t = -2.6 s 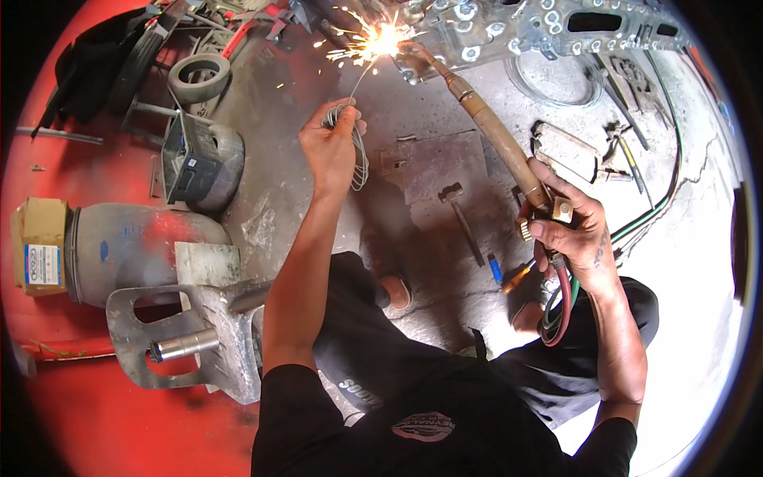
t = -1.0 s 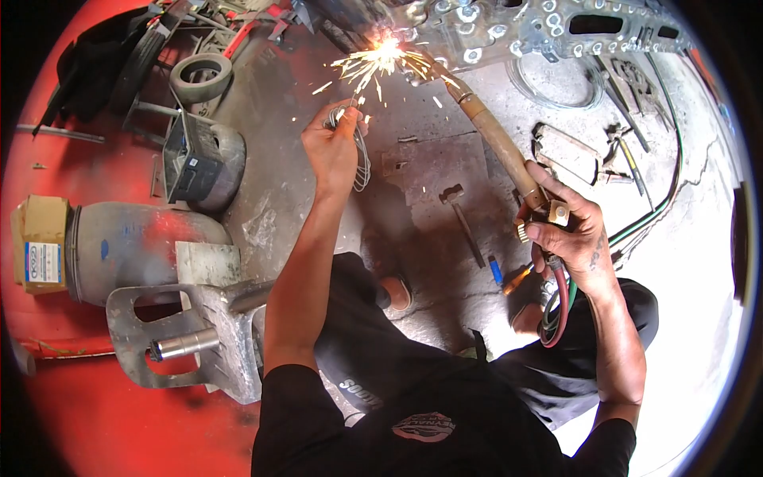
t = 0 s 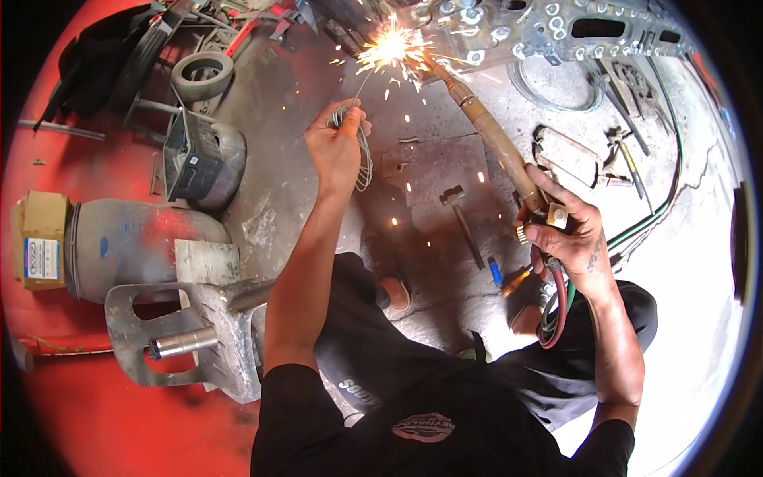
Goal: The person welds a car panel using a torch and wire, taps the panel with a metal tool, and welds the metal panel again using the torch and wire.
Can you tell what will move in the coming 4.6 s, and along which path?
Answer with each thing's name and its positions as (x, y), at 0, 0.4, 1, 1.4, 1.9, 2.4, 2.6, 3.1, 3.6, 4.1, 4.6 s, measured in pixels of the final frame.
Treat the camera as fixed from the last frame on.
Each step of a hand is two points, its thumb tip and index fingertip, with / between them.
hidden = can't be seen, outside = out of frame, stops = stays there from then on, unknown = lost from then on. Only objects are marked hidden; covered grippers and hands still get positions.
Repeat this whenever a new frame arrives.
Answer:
gas welding torch: (502, 148) (502, 148) (500, 148) (500, 147) (500, 148) (499, 148) (498, 148) (435, 177) (360, 191) (366, 190) (371, 185)
small coil of welding wire: (356, 144) (357, 145) (357, 145) (358, 146) (357, 146) (357, 146) (361, 152) (430, 232) (363, 240) (366, 244) hidden
metal hammer: (463, 222) (463, 222) (463, 222) (463, 222) (463, 222) (463, 222) (463, 222) (464, 222) (465, 222) (458, 152) (451, 76)
left hand: (355, 109)/(357, 102) (357, 109)/(360, 102) (358, 110)/(360, 103) (357, 109)/(360, 103) (358, 109)/(360, 101) (356, 110)/(357, 102) (353, 113)/(356, 108) (411, 160)/(430, 170) (352, 177)/(363, 181) (364, 184)/(374, 190) (371, 184)/(378, 189)

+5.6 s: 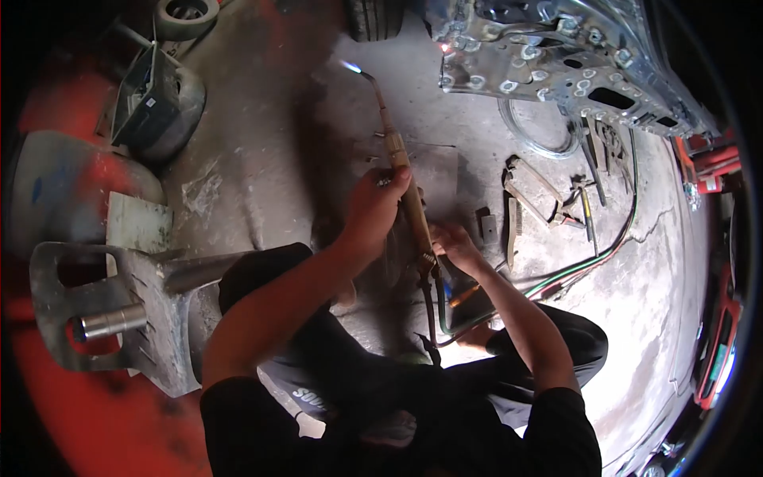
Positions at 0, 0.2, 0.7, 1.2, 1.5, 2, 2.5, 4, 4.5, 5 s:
gas welding torch: (405, 182) (414, 188) (475, 214) (544, 208) (566, 194) (564, 193) (568, 200) (558, 183) stops
small coil of welding wire: hidden hidden (415, 257) (355, 208) (347, 186) (380, 142) (361, 109) (376, 103) stops
left hand: (407, 170)/(408, 178) (416, 174)/(416, 182) (434, 195)/(437, 195) (338, 168)/(357, 170) (355, 166)/(361, 156) (387, 151)/(383, 135) (378, 117)/(374, 102) (393, 106)/(392, 92) stops
right hand: (431, 231)/(424, 224) (453, 252)/(426, 238) (498, 296)/(493, 253) (557, 311)/(554, 235) (565, 295)/(580, 224) (574, 289)/(580, 230) (592, 265)/(580, 223) (567, 263)/(572, 209) (566, 262)/(571, 209) (580, 255)/(571, 211)

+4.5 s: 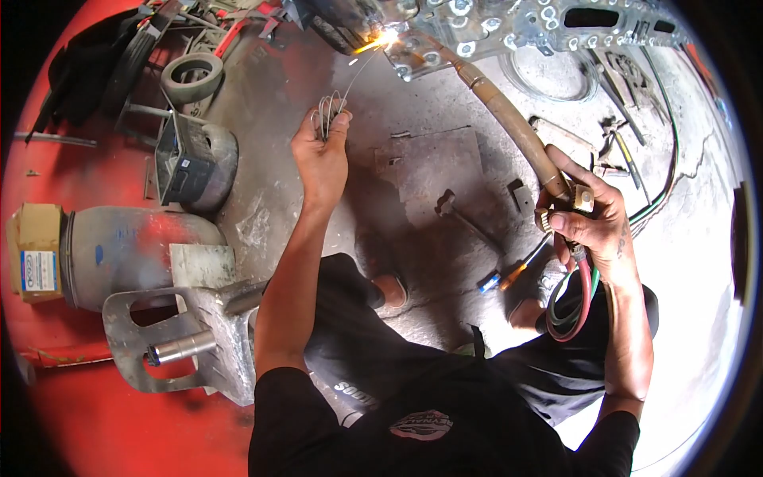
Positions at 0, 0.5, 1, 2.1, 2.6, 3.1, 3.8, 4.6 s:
right hand: (552, 220)/(549, 155) (564, 207)/(552, 157) (575, 194)/(551, 158) (570, 197)/(551, 157) (567, 199)/(548, 158) (561, 202)/(547, 158) (559, 204)/(545, 159) (554, 208)/(544, 160)

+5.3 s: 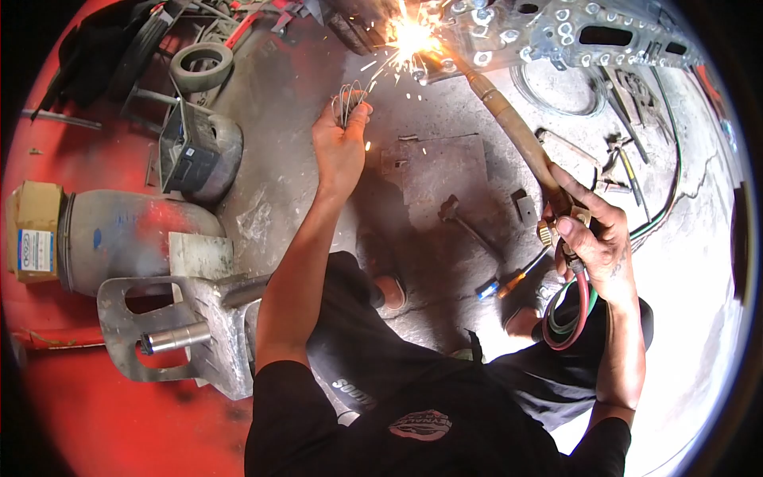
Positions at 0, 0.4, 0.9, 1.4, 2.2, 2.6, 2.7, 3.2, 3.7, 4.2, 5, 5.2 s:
gas welding torch: (522, 141) (522, 140) (522, 139) (525, 138) (538, 106) (538, 111) stops
small coil of welding wire: (349, 107) (349, 107) (350, 105) (337, 104) (328, 123) (342, 114) (343, 112) (345, 110) stops
left hand: (361, 107)/(364, 97) (361, 107)/(364, 97) (362, 106)/(363, 96) (349, 105)/(351, 95) (337, 118)/(339, 115) (351, 109)/(352, 108) (353, 109)/(354, 107) (356, 105)/(357, 103) stops
right hand: (557, 225)/(554, 175) (557, 225)/(555, 175) (560, 220)/(555, 171) (572, 223)/(563, 172) (612, 186)/(589, 138) (602, 186)/(584, 144) (601, 187)/(583, 145) (598, 186)/(581, 146) (597, 186)/(581, 146) (596, 189)/(580, 147) (593, 193)/(579, 146) (593, 194)/(579, 147)

